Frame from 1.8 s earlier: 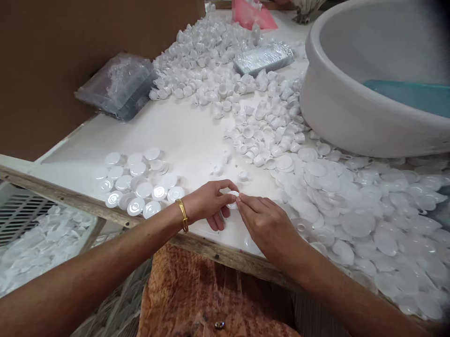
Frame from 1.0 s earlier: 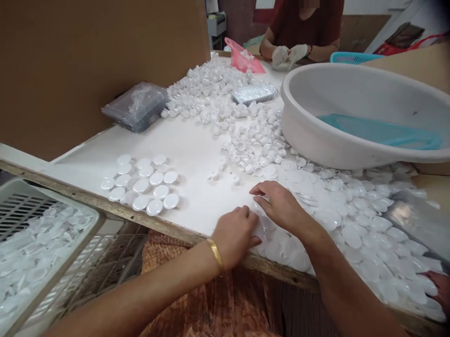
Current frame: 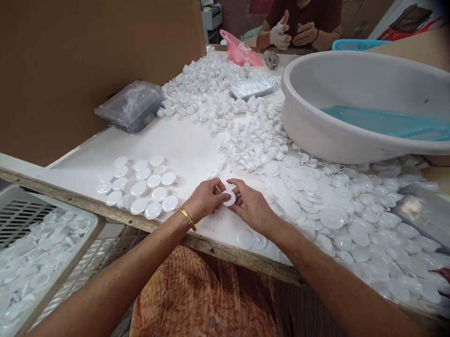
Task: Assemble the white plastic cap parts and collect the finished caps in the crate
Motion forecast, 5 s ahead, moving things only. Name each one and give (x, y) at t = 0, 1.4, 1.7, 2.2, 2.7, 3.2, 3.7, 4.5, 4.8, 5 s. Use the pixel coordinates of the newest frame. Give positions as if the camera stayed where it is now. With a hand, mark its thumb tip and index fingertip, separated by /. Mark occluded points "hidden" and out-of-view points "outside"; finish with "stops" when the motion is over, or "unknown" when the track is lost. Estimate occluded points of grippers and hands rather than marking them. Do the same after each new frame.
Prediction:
round white plastic cap: (229, 197) (227, 206) hidden hidden hidden (181, 184) stops
round white plastic cap: hidden hidden hidden hidden hidden (248, 237) (240, 221) (229, 198) (226, 200) (227, 196)
left hand: (230, 197)/(225, 194) (228, 177)/(227, 176) (238, 183)/(241, 174) (224, 180)/(225, 169) (192, 158)/(189, 158) (239, 191)/(241, 176) (234, 237)/(241, 229) (231, 197)/(225, 195) stops
right hand: (231, 205)/(227, 182) (226, 214)/(232, 197) (236, 208)/(235, 182) (233, 208)/(239, 174) (234, 206)/(231, 190) (252, 188)/(248, 172) (238, 202)/(235, 183) (226, 208)/(231, 193) (232, 205)/(229, 203) (238, 205)/(229, 203)

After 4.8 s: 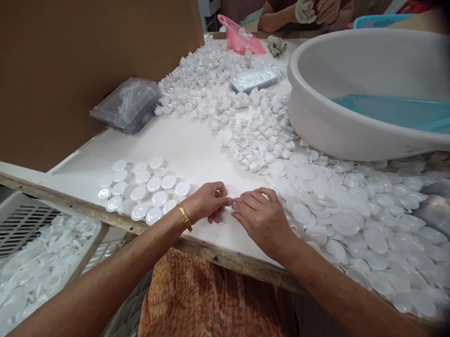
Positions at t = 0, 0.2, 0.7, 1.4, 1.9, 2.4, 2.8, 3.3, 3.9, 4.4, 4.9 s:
round white plastic cap: (229, 205) (230, 201) (213, 194) (200, 192) (192, 190) stops
left hand: (235, 200)/(227, 200) (236, 199)/(225, 199) (213, 192)/(204, 188) (229, 196)/(230, 195) (233, 217)/(244, 198) (236, 223)/(243, 199) (233, 218)/(242, 196) (238, 219)/(240, 197) (226, 215)/(236, 198) (228, 215)/(237, 198) (226, 184)/(228, 169)
right hand: (236, 211)/(233, 208) (242, 211)/(232, 208) (251, 198)/(243, 188) (243, 208)/(242, 199) (242, 204)/(246, 202) (242, 203)/(246, 201) (241, 202)/(243, 196) (242, 203)/(244, 201) (242, 200)/(239, 198) (247, 209)/(237, 196) (235, 212)/(228, 198)

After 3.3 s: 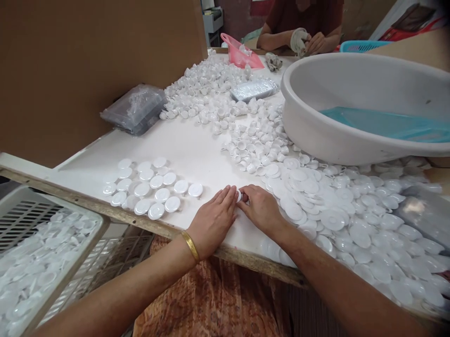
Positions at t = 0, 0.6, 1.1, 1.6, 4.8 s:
translucent blue dustpan scoop: (387, 125) (387, 125) (387, 125) (387, 125) (351, 126)
round white plastic cap: (238, 196) (234, 198) hidden hidden (201, 178)
left hand: (235, 214)/(238, 194) (224, 210)/(233, 195) (226, 210)/(235, 195) (225, 181)/(227, 169) unknown
right hand: (239, 201)/(241, 199) (239, 196)/(236, 195) (244, 204)/(235, 193) (232, 207)/(226, 194) (389, 127)/(396, 126)

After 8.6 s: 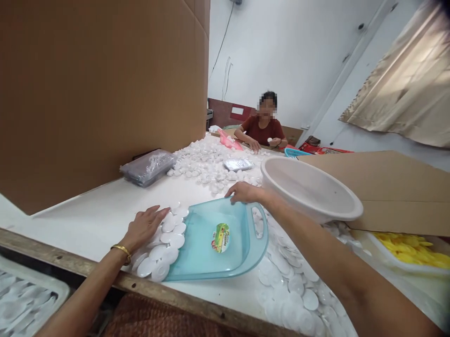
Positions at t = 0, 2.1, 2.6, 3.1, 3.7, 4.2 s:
translucent blue dustpan scoop: (217, 240) hidden hidden (77, 258) (4, 265) (179, 196)
bunch of white plastic caps: hidden (186, 247) (124, 261) (19, 283) hidden hidden

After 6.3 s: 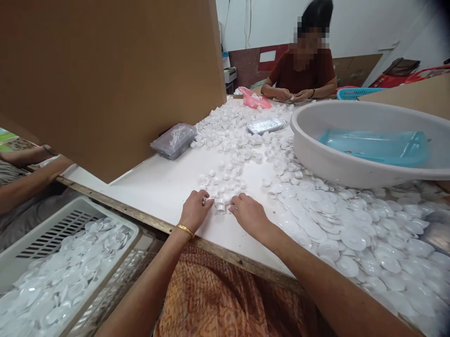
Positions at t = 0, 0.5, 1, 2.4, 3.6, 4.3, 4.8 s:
left hand: (211, 200)/(208, 197) (199, 194)/(197, 191) (220, 205)/(216, 206) (217, 210)/(217, 214) (180, 201)/(186, 197) (193, 191)/(193, 187) (195, 191)/(195, 188)
right hand: (233, 207)/(234, 206) (245, 214)/(236, 213) (242, 226)/(232, 221) (233, 210)/(227, 203) (249, 197)/(244, 189) (244, 198)/(242, 200) (246, 210)/(246, 215)

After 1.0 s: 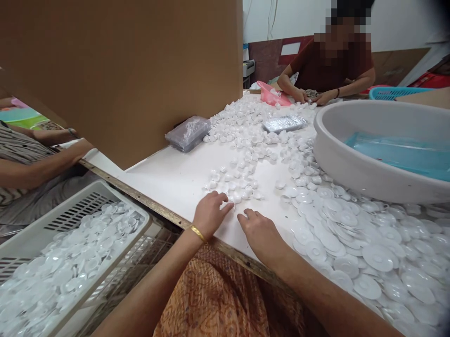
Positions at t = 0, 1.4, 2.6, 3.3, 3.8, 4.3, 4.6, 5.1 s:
left hand: (230, 203)/(226, 203) (226, 208)/(226, 211) (190, 194)/(196, 192) (203, 186)/(203, 182) (205, 186)/(205, 183) (227, 191)/(226, 188) (218, 183)/(217, 188) (226, 199)/(222, 193)
right hand: (252, 227)/(240, 220) (243, 209)/(237, 202) (261, 198)/(256, 189) (255, 198)/(253, 200) (257, 211)/(257, 216) (258, 208)/(260, 214) (253, 214)/(256, 222) (250, 219)/(252, 224)

